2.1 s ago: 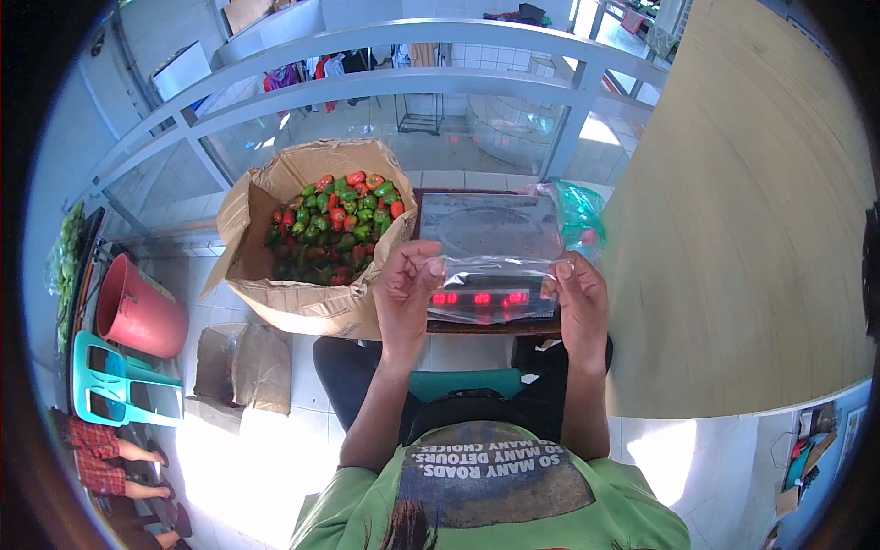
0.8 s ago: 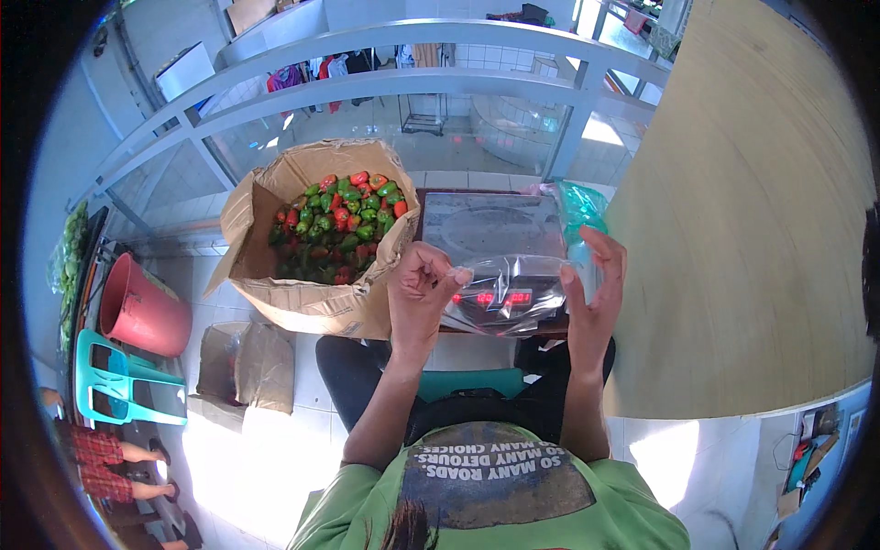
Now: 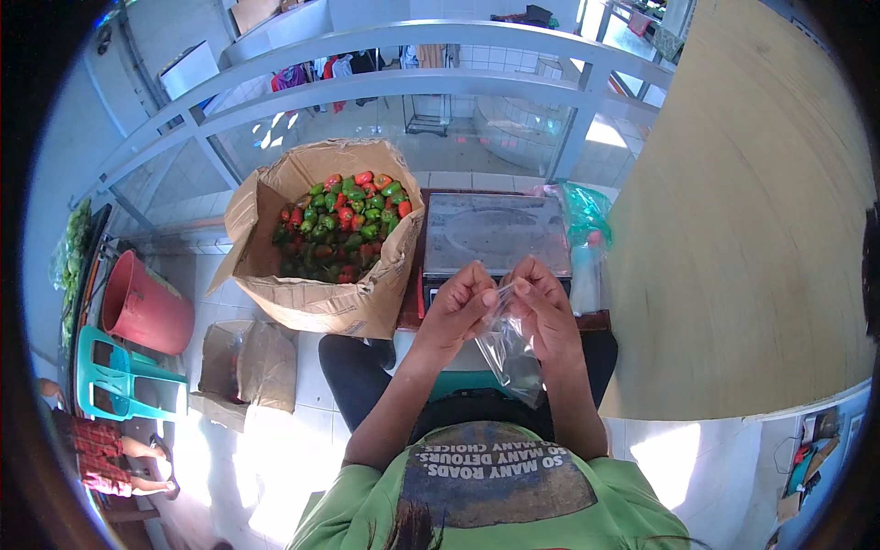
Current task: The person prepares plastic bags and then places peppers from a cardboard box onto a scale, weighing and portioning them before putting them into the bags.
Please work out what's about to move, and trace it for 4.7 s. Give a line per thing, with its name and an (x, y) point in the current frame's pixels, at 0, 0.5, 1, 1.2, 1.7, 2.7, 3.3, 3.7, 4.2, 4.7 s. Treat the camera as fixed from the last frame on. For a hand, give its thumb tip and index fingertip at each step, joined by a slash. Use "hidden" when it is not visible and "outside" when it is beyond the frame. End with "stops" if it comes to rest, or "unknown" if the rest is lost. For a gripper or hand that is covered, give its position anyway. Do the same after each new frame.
clear plastic bag: (510, 344) (529, 348) (520, 334) (516, 334) (498, 328) (497, 300) (483, 309) (496, 307) (523, 316) (521, 318)
left hand: (493, 289)/(479, 297) (489, 280)/(496, 293) (484, 295)/(488, 305) (442, 267)/(468, 267) (462, 268)/(469, 274) (464, 289)/(476, 295) (448, 269)/(456, 257) (465, 282)/(469, 276) (327, 258)/(304, 246) (355, 281)/(351, 289)
right hand: (523, 285)/(522, 285) (507, 313)/(511, 309) (536, 285)/(532, 295) (526, 301)/(515, 306) (514, 299)/(508, 305) (548, 279)/(535, 291) (518, 313)/(508, 314) (530, 323)/(527, 319) (555, 334)/(561, 327) (549, 336)/(552, 329)

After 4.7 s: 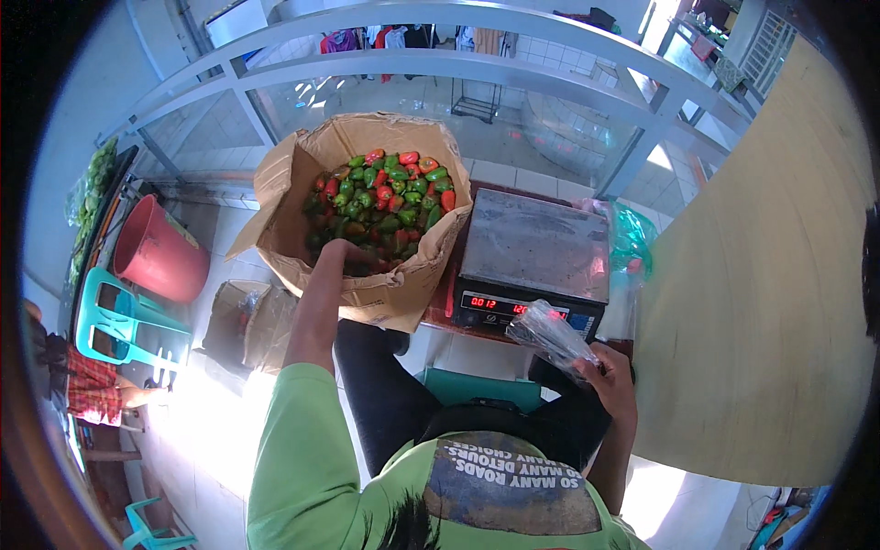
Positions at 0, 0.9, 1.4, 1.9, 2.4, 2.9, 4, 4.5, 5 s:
clear plastic bag: (553, 337) (539, 327) (537, 327) (561, 335) (582, 342) (571, 339) (582, 348) (606, 338) (595, 328)
bunch of three green peppers: hidden hidden hidden (454, 170) (558, 242) (557, 244) (550, 242) stops
left hand: (385, 262)/(378, 269) (375, 220)/(372, 191) (378, 233)/(375, 208) (455, 185)/(451, 161) (552, 253)/(559, 228) (562, 258)/(562, 215) (354, 216)/(342, 188) (345, 213)/(336, 198) (370, 169)/(379, 141)
right hand: (577, 361)/(581, 354) (567, 349)/(571, 346) (563, 354)/(566, 347) (583, 363)/(585, 363) (600, 372)/(602, 371) (594, 369)/(600, 374) (602, 375)/(607, 368) (622, 369)/(628, 369) (611, 361)/(615, 358)

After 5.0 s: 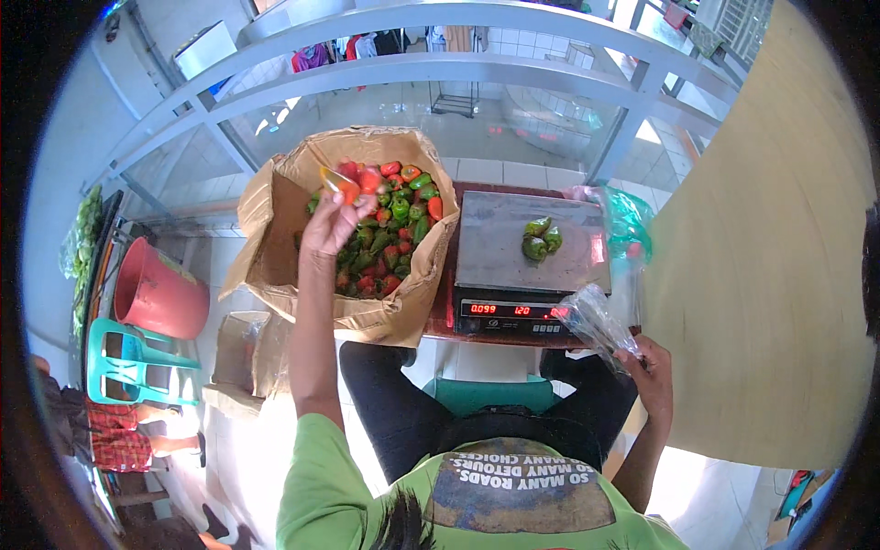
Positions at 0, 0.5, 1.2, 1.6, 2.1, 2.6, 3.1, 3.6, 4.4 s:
clear plastic bag: (598, 323) (607, 331) (608, 332) (607, 331) (607, 329) (610, 330) (599, 323) (633, 325) (614, 324)
pair of red and orange peppers: (342, 183) (507, 222) (514, 236) stops
small red pepper: (369, 180) hidden hidden (496, 205) (500, 205) (513, 190) hidden hidden hidden
left hand: (345, 192)/(351, 160) (502, 242)/(508, 203) (507, 229)/(503, 197) (484, 209)/(495, 193) (497, 206)/(498, 192) (500, 194)/(500, 187) (227, 317)/(226, 305) (270, 255)/(262, 240) (341, 274)/(336, 272)
right hand: (619, 354)/(622, 351) (625, 360)/(628, 362) (623, 361)/(625, 352) (624, 358)/(627, 359) (624, 356)/(627, 358) (629, 356)/(629, 357) (620, 352)/(622, 353) (646, 356)/(646, 353) (633, 350)/(635, 356)

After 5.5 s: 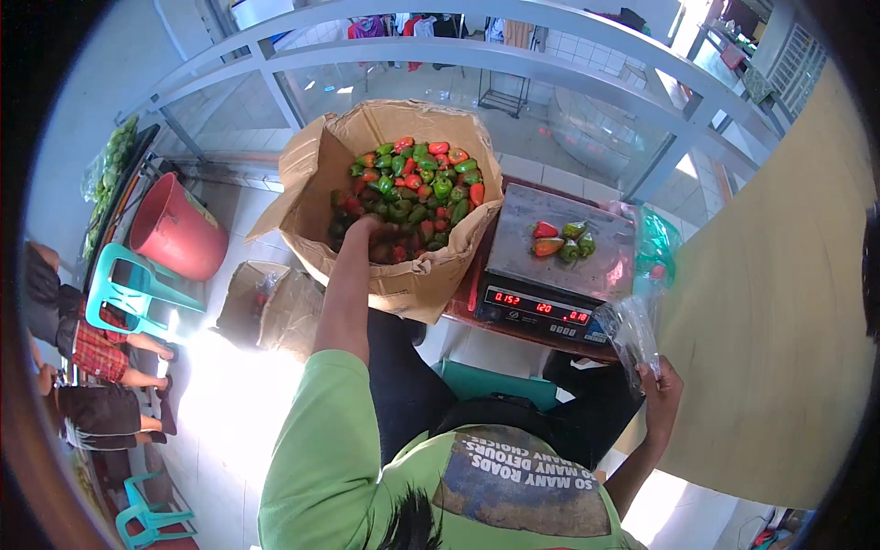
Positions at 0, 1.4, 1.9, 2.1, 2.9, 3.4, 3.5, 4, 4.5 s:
clear plastic bag: (631, 333) (633, 340) (634, 343) (633, 341) (621, 331) (626, 336) (630, 334) (643, 336) (648, 338)
red-green pepper: hidden hidden hidden hidden hidden hidden hidden (555, 225) (567, 241)
left hand: (399, 223)/(391, 223) (383, 250)/(376, 249) (369, 236)/(362, 230) (371, 224)/(364, 218) (429, 203)/(431, 197) (442, 236)/(438, 224) (445, 231)/(440, 219) (545, 231)/(551, 217) (585, 272)/(591, 260)

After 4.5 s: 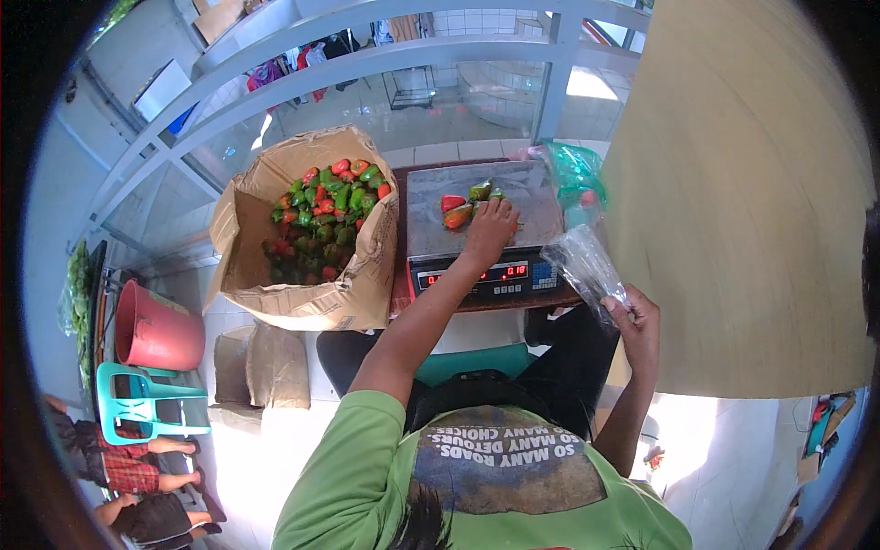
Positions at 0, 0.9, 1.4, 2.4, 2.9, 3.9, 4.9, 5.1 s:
clear plastic bag: (587, 268) (452, 328) (465, 310) (450, 307) (474, 308) (489, 298) (471, 303) (472, 312)
pair of red and orange peppers: (455, 210) (455, 210) (455, 210) (455, 210) (442, 215) (498, 299) (447, 299) (450, 306)
red-green pepper: (472, 206) (504, 224) stops
left hand: (512, 227)/(513, 214) (442, 329)/(438, 311) (442, 317)/(442, 296) (419, 317)/(432, 296) (442, 311)/(459, 292) (478, 303)/(490, 289) (443, 285)/(455, 281) (445, 292)/(456, 288)
right hand: (608, 298)/(610, 299) (471, 341)/(467, 334) (491, 330)/(483, 321) (464, 222)/(439, 202) (450, 219)/(435, 201) (485, 320)/(482, 301) (489, 233)/(486, 189) (483, 228)/(467, 184)

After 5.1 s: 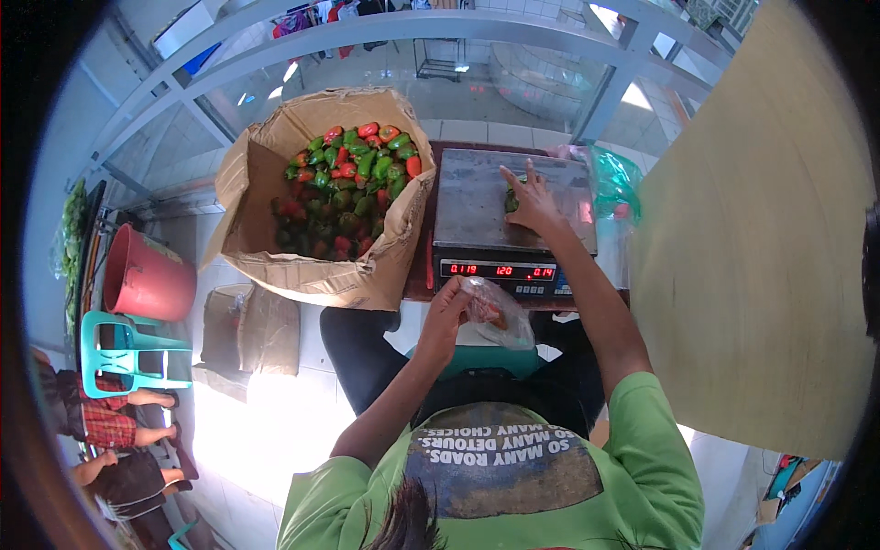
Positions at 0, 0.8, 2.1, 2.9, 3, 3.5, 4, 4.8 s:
clear plastic bag: (495, 312) (490, 297) (487, 308) (467, 275) (466, 278) (449, 290) (470, 296) (551, 277)
bunch of three green peppers: (514, 197) (538, 277) (477, 335) (463, 313) (473, 321) (448, 326) (464, 326) hidden
pair of red and orange peppers: (485, 312) (489, 297) (496, 365) (481, 385) (478, 389) (463, 407) (424, 436) hidden
red-green pepper: (540, 225) (540, 225) (540, 225) (490, 271) (471, 276) (422, 312) (491, 301) hidden
left hand: (470, 286)/(481, 284) (470, 265)/(479, 269) (464, 270)/(472, 278) (448, 249)/(458, 255) (441, 245)/(451, 250) (399, 239)/(403, 241) (450, 265)/(454, 256) (560, 268)/(557, 249)
right hand: (510, 220)/(502, 172) (562, 294)/(538, 250) (521, 297)/(516, 280) (494, 285)/(501, 252) (474, 293)/(480, 264) (454, 282)/(460, 268) (492, 259)/(499, 244) (505, 310)/(502, 260)

